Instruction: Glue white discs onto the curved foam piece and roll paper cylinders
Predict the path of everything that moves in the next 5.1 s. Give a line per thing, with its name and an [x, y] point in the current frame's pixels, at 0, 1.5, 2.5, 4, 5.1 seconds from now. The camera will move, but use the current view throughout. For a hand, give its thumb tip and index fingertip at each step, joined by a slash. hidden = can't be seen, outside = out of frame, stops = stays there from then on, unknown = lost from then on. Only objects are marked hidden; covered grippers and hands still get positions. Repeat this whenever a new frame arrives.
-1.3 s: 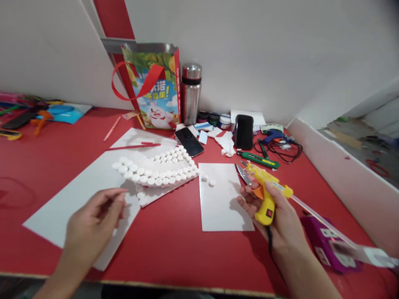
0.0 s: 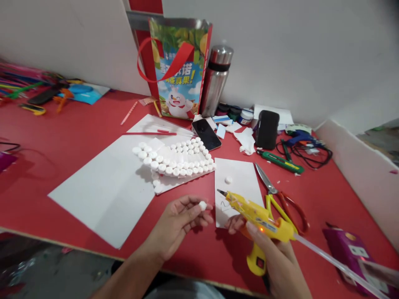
yellow hot glue gun: [262, 224] [255, 231] [257, 233] [240, 153] [277, 162]
curved foam piece covered with white discs: [177, 162] [177, 162] [177, 162] [176, 162] [202, 149]
small white disc: [203, 205] [205, 198] [205, 197] [139, 185] [167, 161]
left hand: [206, 207]/[204, 203] [205, 200]/[204, 194] [205, 199]/[204, 194] [138, 187]/[136, 185] [170, 164]/[166, 159]
right hand: [246, 220]/[234, 221] [236, 232]/[239, 251] [237, 233]/[242, 256] [233, 145]/[229, 152] [268, 155]/[264, 160]

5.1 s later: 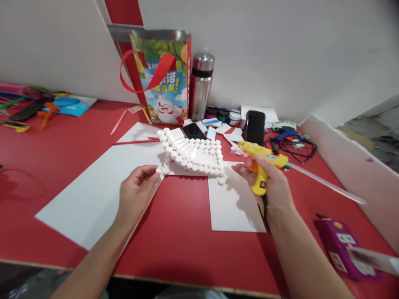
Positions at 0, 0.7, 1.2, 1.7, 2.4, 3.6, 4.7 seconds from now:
small white disc: [159, 169] hidden hidden hidden hidden [172, 171] [172, 171]
small white disc: [221, 181] [221, 181] [221, 181] [221, 181] [221, 181] [221, 181] [215, 194]
left hand: [162, 171]/[158, 167] [173, 172]/[177, 170] [173, 171]/[175, 171] [175, 173]/[174, 166] [173, 171]/[174, 170] [176, 180]/[178, 180] [216, 195]/[216, 190]
right hand: [255, 156]/[252, 161] [260, 163]/[251, 172] stops

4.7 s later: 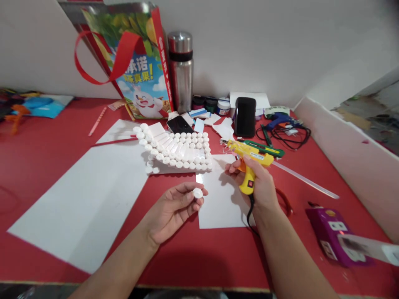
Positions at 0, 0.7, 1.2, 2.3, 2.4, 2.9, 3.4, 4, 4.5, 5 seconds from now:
yellow hot glue gun: [251, 159] [235, 185] [226, 188] [224, 190] [224, 190] [225, 189] [225, 189] [224, 188] [224, 188] [233, 184]
small white disc: [198, 193] [177, 179] [178, 176] [181, 176] [181, 176] [181, 176] [181, 177] [180, 175] [180, 175] [158, 178]
left hand: [197, 195]/[199, 188] [177, 181]/[179, 175] [177, 177]/[177, 170] [179, 178]/[180, 171] [180, 178]/[181, 170] [179, 178]/[180, 171] [180, 178]/[180, 171] [180, 178]/[179, 172] [179, 176]/[178, 171] [158, 181]/[159, 175]
right hand: [244, 154]/[238, 164] [226, 188]/[218, 201] [214, 192]/[212, 209] [211, 193]/[216, 211] [211, 193]/[216, 211] [211, 193]/[218, 210] [212, 191]/[216, 209] [210, 192]/[218, 211] [211, 193]/[217, 212] [222, 186]/[227, 207]

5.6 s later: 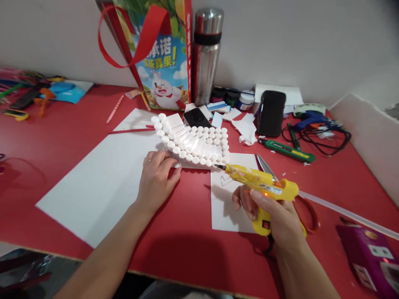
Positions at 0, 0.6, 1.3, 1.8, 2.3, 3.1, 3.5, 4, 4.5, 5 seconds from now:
yellow hot glue gun: [264, 188] [266, 187] [267, 185] [267, 185] [267, 183] [274, 179] [288, 175] [289, 176] [268, 164] [264, 163]
curved foam piece covered with white discs: [193, 143] [193, 143] [193, 143] [193, 143] [193, 143] [193, 143] [193, 143] [193, 143] [193, 146] [182, 151]
small white disc: [170, 164] [170, 164] [170, 164] [170, 164] [170, 164] [170, 164] [170, 164] [170, 164] [171, 163] [160, 175]
small white disc: hidden hidden hidden hidden hidden [178, 164] [178, 164] [178, 164] [179, 163] [169, 174]
left hand: [178, 165]/[178, 164] [180, 166]/[176, 161] [179, 166]/[177, 159] [177, 165]/[179, 162] [177, 171]/[176, 159] [158, 171]/[168, 160] [174, 178]/[180, 186] [161, 164]/[155, 157] [159, 149]/[161, 141] [151, 160]/[151, 150]
right hand: [251, 190]/[254, 212] [252, 188]/[254, 211] [254, 188]/[256, 209] [253, 187]/[254, 208] [253, 186]/[255, 208] [264, 178]/[261, 198] [282, 170]/[266, 180] [284, 168]/[269, 171] [264, 156]/[253, 160] [258, 154]/[248, 157]

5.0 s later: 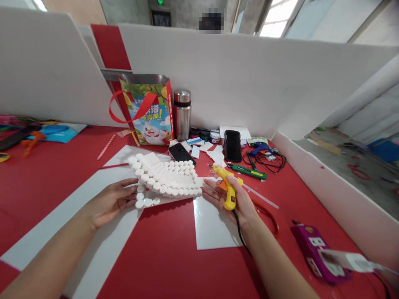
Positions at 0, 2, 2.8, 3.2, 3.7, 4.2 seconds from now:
yellow hot glue gun: [229, 183] [248, 201] [271, 192] [275, 194] [276, 196] [276, 198]
curved foam piece covered with white discs: [167, 179] [125, 198] stops
small white disc: [148, 203] [129, 224] stops
small white disc: [156, 201] [136, 216] stops
left hand: [140, 190]/[140, 180] [158, 270]/[166, 245] [196, 240]/[205, 228] [198, 241]/[204, 229] [186, 247]/[205, 236] [213, 269]/[212, 230]
right hand: [224, 176]/[218, 179] [239, 201]/[237, 202] [263, 191]/[263, 206] [267, 194]/[271, 207] [266, 204]/[278, 202] [267, 220]/[277, 204]

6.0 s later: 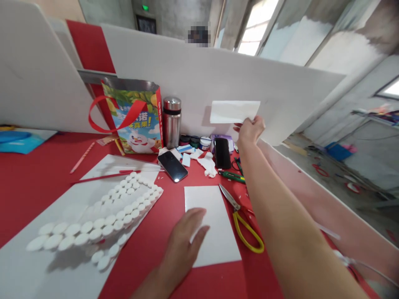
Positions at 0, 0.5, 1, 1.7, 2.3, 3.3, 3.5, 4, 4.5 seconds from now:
white tissue sheet: [234, 111] [199, 194] [212, 187] [200, 197] [184, 188] [193, 190] [189, 186] [194, 188] [196, 189]
left hand: [205, 227]/[207, 214] [197, 216]/[186, 189] [211, 218]/[191, 184] [210, 221]/[202, 191] [173, 194]/[180, 187] [175, 193]/[182, 182] [177, 192]/[180, 181] [183, 197]/[180, 184] [183, 199]/[186, 192]
right hand: [246, 121]/[240, 115] [211, 194]/[211, 188] [212, 194]/[216, 194] [198, 207]/[196, 198] [219, 188]/[223, 186] [218, 192]/[213, 181] [213, 199]/[220, 169] [214, 196]/[212, 185] [217, 193]/[215, 189]

